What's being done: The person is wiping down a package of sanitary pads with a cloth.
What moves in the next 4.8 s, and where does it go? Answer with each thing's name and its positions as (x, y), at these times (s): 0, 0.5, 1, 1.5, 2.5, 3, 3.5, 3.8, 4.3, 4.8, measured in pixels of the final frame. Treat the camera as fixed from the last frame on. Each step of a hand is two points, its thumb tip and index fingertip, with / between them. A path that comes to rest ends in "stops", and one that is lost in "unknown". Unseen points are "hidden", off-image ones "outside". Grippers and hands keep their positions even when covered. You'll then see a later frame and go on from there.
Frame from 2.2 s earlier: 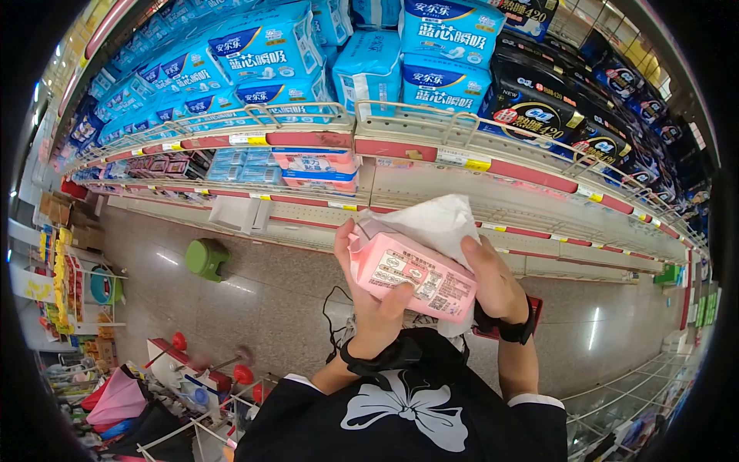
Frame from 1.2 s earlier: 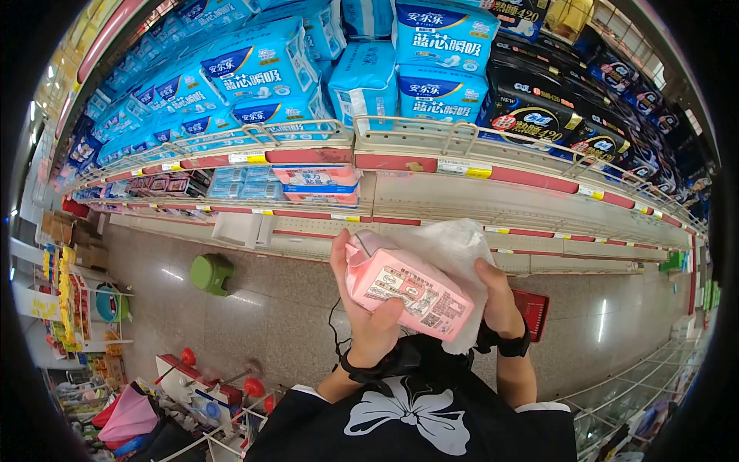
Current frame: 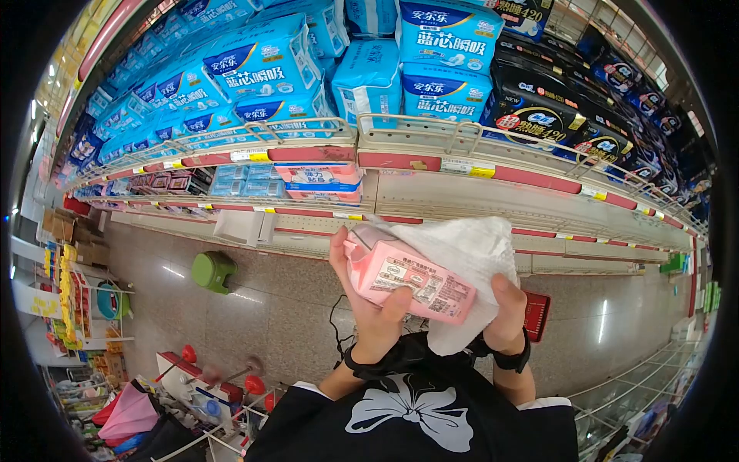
pink sanitary pad package: (410, 277) (415, 273) (421, 275) (453, 270) (438, 262) (430, 252) (419, 264) (419, 260) (405, 256) (397, 260)
white cloth: (471, 256) (463, 245) (459, 240) (486, 231) (477, 229) (515, 258) (478, 221) (489, 233) (489, 252) (467, 220)
left hand: (405, 287)/(340, 231) (417, 290)/(350, 228) (448, 314)/(363, 229) (465, 315)/(407, 238) (449, 282)/(381, 235) (451, 283)/(385, 232) (415, 261)/(366, 238) (412, 257)/(359, 236) (398, 254)/(348, 234) (395, 262)/(337, 241)
right hand: (497, 278)/(459, 239) (486, 257)/(445, 244) (480, 250)/(450, 235) (522, 234)/(484, 218) (491, 257)/(483, 236) (528, 273)/(506, 244) (469, 285)/(468, 255) (475, 280)/(469, 253) (505, 275)/(476, 248) (467, 262)/(443, 251)

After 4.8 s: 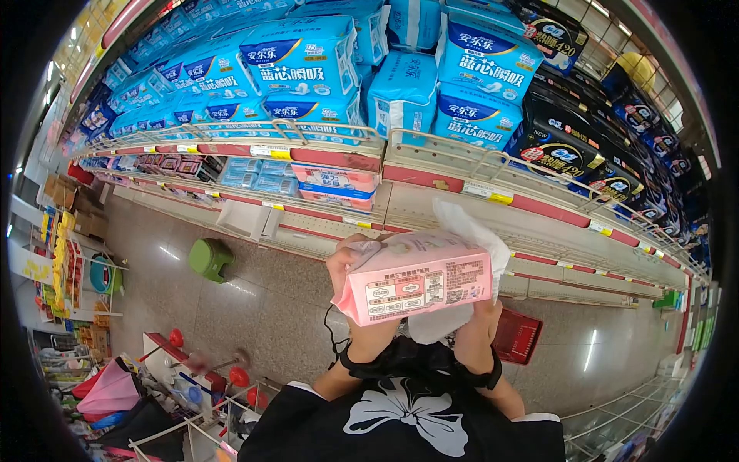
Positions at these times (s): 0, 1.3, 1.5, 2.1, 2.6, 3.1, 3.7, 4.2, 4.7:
pink sanitary pad package: (416, 277) (468, 274) (477, 274) (500, 283) (489, 288) (482, 280) (471, 293) (414, 284) (428, 287)
white cloth: (485, 245) (537, 281) (542, 285) (565, 300) (553, 313) (544, 307) (535, 281) (465, 286) (475, 264)
left hand: (414, 279)/(358, 253) (467, 313)/(415, 248) (468, 312)/(418, 247) (492, 316)/(449, 251) (448, 316)/(435, 254) (443, 309)/(423, 251) (459, 335)/(454, 271) (400, 273)/(430, 261) (394, 275)/(425, 254)
right hand: (481, 286)/(457, 272) (479, 304)/(497, 274) (492, 301)/(508, 273) (514, 312)/(531, 288) (521, 325)/(526, 296) (521, 319)/(520, 289) (522, 289)/(513, 285) (446, 348)/(436, 314) (475, 314)/(464, 280)

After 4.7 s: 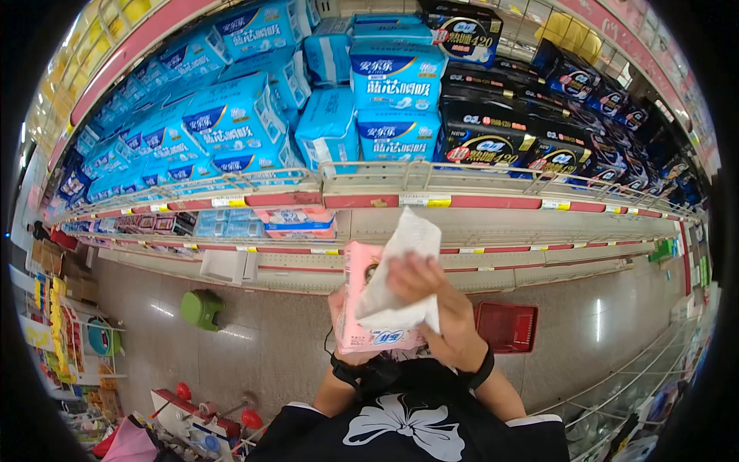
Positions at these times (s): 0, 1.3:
pink sanitary pad package: (379, 298) (593, 269)
white cloth: (404, 269) (641, 275)
left hand: (343, 292)/(372, 269) (552, 311)/(560, 219)
right hand: (414, 314)/(397, 286) (608, 317)/(621, 231)

